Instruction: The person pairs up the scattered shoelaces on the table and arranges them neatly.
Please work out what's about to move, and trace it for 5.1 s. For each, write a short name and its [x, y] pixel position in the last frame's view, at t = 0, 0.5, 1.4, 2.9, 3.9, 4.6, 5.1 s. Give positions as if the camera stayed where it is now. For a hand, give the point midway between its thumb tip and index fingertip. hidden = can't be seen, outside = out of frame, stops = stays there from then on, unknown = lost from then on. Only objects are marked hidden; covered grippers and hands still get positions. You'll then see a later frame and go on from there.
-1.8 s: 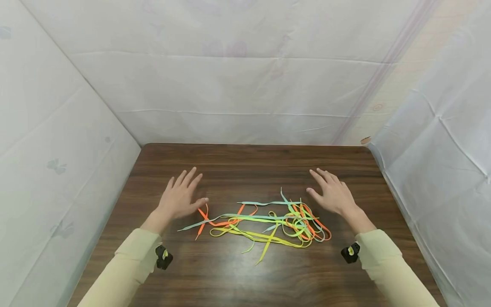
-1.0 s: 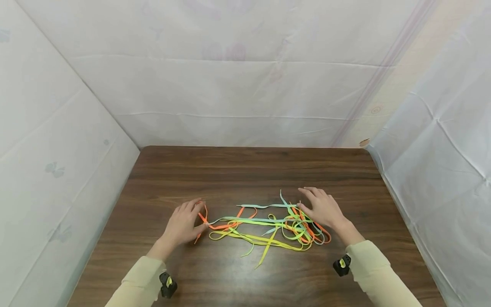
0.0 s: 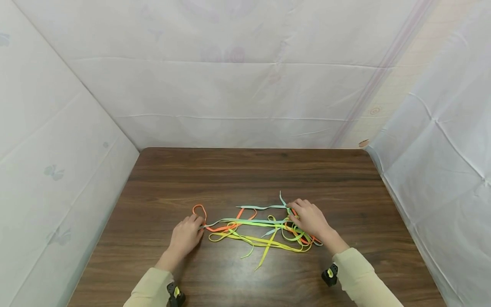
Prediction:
light blue shoelace: [253, 221] [253, 221] [253, 222] [245, 207] [243, 204] [245, 199] [246, 195]
left hand: [196, 229] [196, 228] [193, 226] [178, 212] [158, 206] [151, 202] [153, 198]
right hand: [282, 213] [275, 219] [272, 223] [295, 207] [309, 203] [322, 197] [327, 192]

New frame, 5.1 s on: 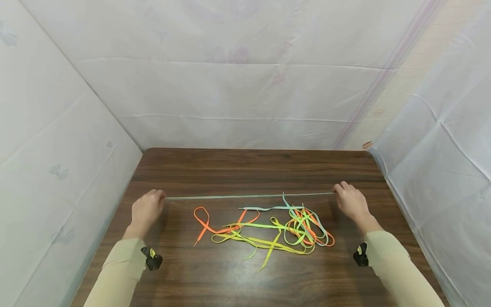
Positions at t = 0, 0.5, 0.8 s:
light blue shoelace: [249, 196] [253, 187] [254, 181]
left hand: [155, 199] [161, 187] [165, 180]
right hand: [331, 193] [332, 187] [331, 181]

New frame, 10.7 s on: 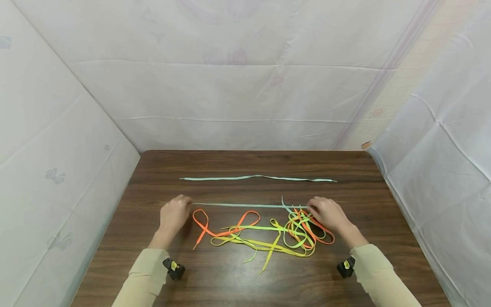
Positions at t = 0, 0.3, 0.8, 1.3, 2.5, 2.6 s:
light blue shoelace: [262, 206] [259, 206] [256, 206] [255, 205] [256, 192] [256, 191]
left hand: [183, 204] [179, 204] [172, 205] [167, 204] [168, 193] [168, 192]
right hand: [302, 210] [307, 210] [314, 210] [321, 209] [329, 190] [330, 188]

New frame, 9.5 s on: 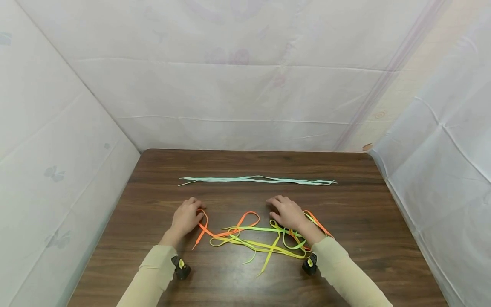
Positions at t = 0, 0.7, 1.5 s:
right hand: [262, 209] [246, 214] [250, 213]

